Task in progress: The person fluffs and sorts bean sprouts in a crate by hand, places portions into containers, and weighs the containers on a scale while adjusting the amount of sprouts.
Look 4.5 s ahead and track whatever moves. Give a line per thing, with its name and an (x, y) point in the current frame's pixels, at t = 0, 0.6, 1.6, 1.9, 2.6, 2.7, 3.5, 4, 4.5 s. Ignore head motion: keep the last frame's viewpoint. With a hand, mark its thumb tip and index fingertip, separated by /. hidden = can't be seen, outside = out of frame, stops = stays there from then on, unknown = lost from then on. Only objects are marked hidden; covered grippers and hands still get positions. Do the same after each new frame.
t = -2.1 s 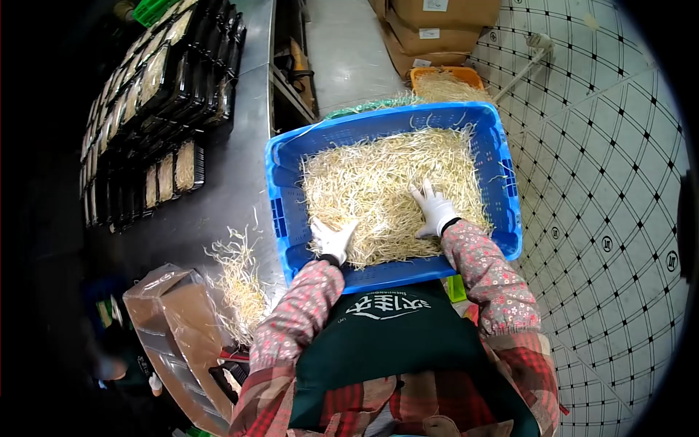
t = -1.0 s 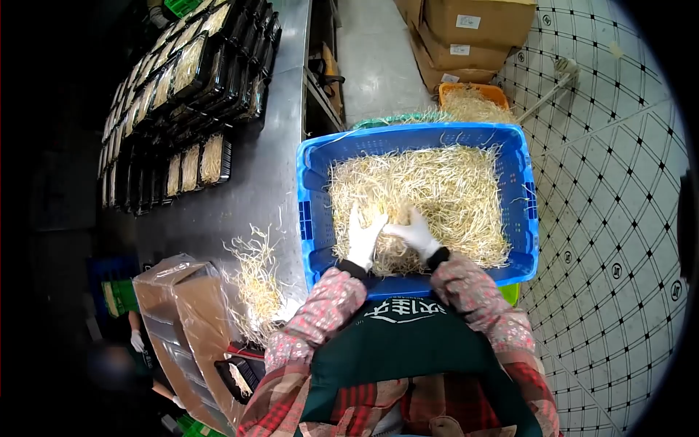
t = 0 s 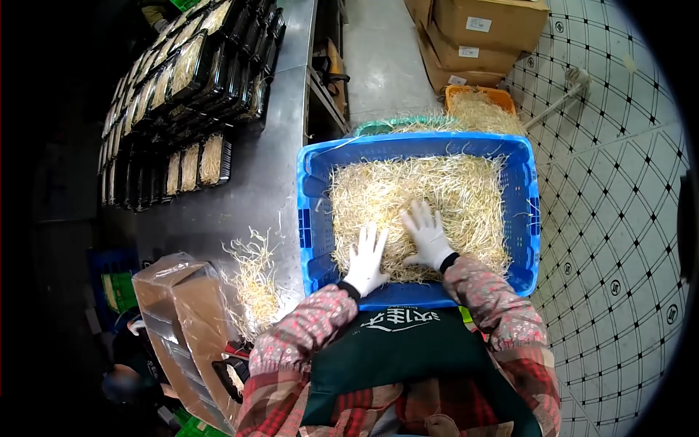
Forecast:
black plastic tray of sprouts: (232, 378) (232, 378) (232, 378) (232, 378) (232, 378) (232, 378) (237, 363) (228, 377) (243, 387)
handful of bean sprouts: hidden hidden (407, 224) (409, 202) (387, 224) (388, 219) (365, 212) (223, 390) (238, 395)
left hand: (387, 276)/(384, 230) (363, 239)/(360, 225) (395, 235)/(390, 211) (380, 238)/(400, 211) (293, 298)/(286, 288) (265, 328)/(254, 320) (245, 387)/(246, 389) (225, 393)/(212, 391) (245, 399)/(229, 396)
right hand: (407, 261)/(403, 210) (439, 189)/(441, 184) (430, 224)/(426, 215) (423, 187)/(422, 175) (386, 241)/(393, 193) (390, 232)/(393, 192) (383, 225)/(365, 194) (230, 381)/(217, 378) (256, 398)/(243, 392)

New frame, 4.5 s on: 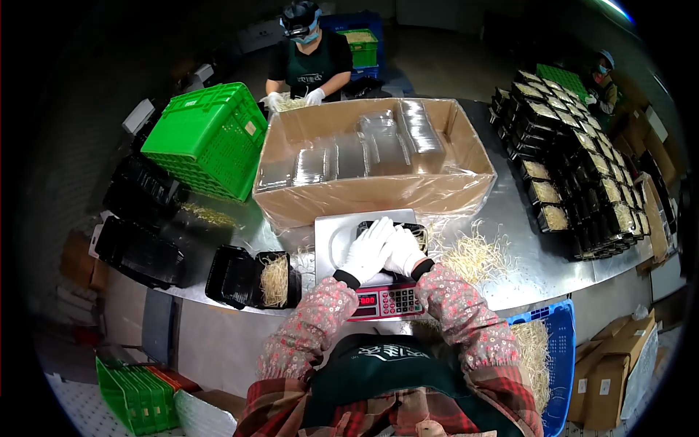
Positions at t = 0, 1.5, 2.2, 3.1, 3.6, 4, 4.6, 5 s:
left hand: (392, 248)/(388, 223) (361, 261)/(338, 226) (405, 250)/(397, 223) (353, 247)/(340, 225) (387, 238)/(384, 231) (394, 242)/(383, 221) (407, 253)/(399, 223) (407, 256)/(400, 222)
right hand: (377, 256)/(379, 237) (471, 211)/(470, 206) (407, 253)/(404, 217) (451, 227)/(455, 209) (388, 223)/(391, 225) (450, 199)/(454, 186) (458, 201)/(457, 198) (403, 233)/(405, 212)

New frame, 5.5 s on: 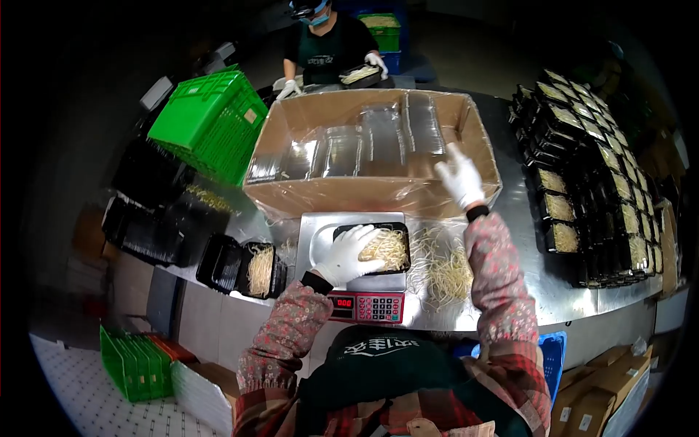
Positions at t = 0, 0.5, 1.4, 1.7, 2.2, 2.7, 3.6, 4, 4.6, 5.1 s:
black plastic tray of sprouts: (374, 249) (374, 249) (374, 249) (370, 253) (371, 253) (370, 247) (365, 245) (422, 260) (563, 272) (568, 270)
clear plastic lid: hidden (457, 161) (370, 244) (371, 249) (371, 252) (370, 246) (365, 244) (423, 260) (564, 271) (568, 270)
handful of bean sprouts: (383, 248) (383, 248) (383, 248) (370, 255) (371, 253) (370, 247) (358, 252) (422, 260) (564, 271) (568, 270)
left hand: (377, 262)/(376, 232) (282, 220)/(302, 212) (336, 232)/(334, 224) (339, 236)/(341, 230) (336, 255)/(335, 254) (339, 266)/(335, 265) (370, 263)/(386, 270) (383, 265)/(388, 277) (335, 231)/(313, 220) (434, 282)/(436, 251)
right hand: (438, 164)/(449, 145) (470, 150)/(467, 145) (399, 223)/(406, 219) (398, 227)/(398, 232) (408, 237)/(413, 242) (403, 259)/(410, 258) (332, 232)/(346, 225) (443, 253)/(439, 249) (565, 280)/(566, 284) (571, 292)/(569, 291)

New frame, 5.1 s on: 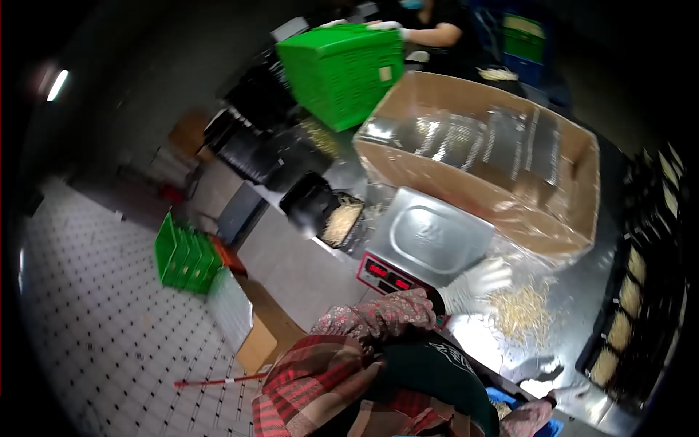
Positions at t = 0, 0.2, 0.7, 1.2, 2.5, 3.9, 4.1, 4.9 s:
black plastic tray of sprouts: (342, 222) (342, 222) (341, 220) (408, 216) (475, 322) stops
left hand: (488, 310)/(505, 282) (379, 220)/(363, 203) (342, 240)/(341, 235) (381, 242)/(387, 239) outside outside outside (444, 436)/(450, 435)
right hand: (592, 393)/(591, 391) (588, 365)/(592, 367) (428, 247)/(429, 238) (467, 239)/(492, 231) outside outside outside outside

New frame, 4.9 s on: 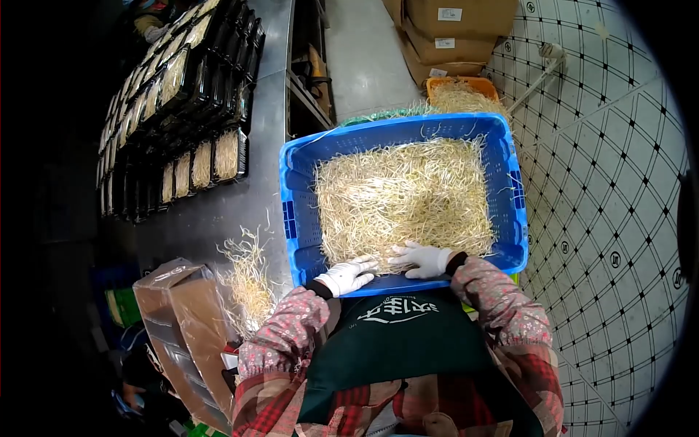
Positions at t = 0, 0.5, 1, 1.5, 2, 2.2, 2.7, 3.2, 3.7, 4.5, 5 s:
handful of bean sprouts: hidden hidden hidden hidden (378, 211) (385, 193) (383, 237) (380, 206) (375, 198) (395, 193) (364, 213)
left hand: (372, 278)/(375, 262) (372, 221)/(365, 186) (360, 247)/(355, 217) (352, 235)/(339, 187) (353, 236)/(349, 227) (350, 247)/(353, 232) (375, 265)/(374, 216) (372, 222)/(363, 206) (370, 257)/(376, 219) (377, 228)/(372, 205) (332, 239)/(326, 223)
right hand: (408, 276)/(389, 261) (395, 216)/(390, 185) (411, 239)/(401, 198) (409, 218)/(401, 177) (408, 204)/(406, 191) (416, 187)/(408, 158) (402, 262)/(381, 214) (407, 204)/(393, 183) (392, 211)/(388, 178) (418, 172)/(415, 164) (366, 225)/(373, 189)

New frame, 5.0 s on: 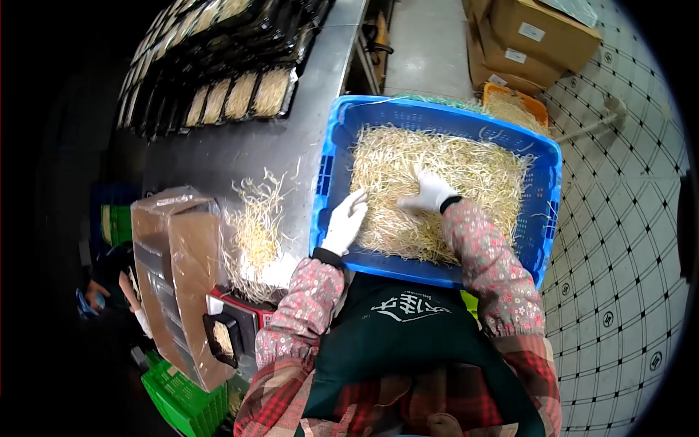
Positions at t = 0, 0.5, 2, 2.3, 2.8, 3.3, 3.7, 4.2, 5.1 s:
black plastic tray of sprouts: (222, 338) (214, 352) (208, 319) (229, 324) (234, 317) stops
handful of bean sprouts: (402, 191) (412, 197) (197, 341) (216, 352) (213, 346) stops
left hand: (364, 208)/(361, 190) (201, 320)/(192, 317) (202, 339)/(190, 335) (223, 351)/(214, 350) (223, 343)/(207, 337) (226, 339)/(211, 336) (224, 377)/(219, 374) (227, 339)/(215, 337) (215, 355)/(205, 352)
right hand: (401, 205)/(417, 170) (416, 206)/(425, 165) (206, 323)/(194, 321) (230, 346)/(214, 342) (228, 323)/(210, 319) (198, 302)/(198, 295) (235, 270)/(217, 259) (229, 338)/(213, 336) (218, 267)/(213, 259)

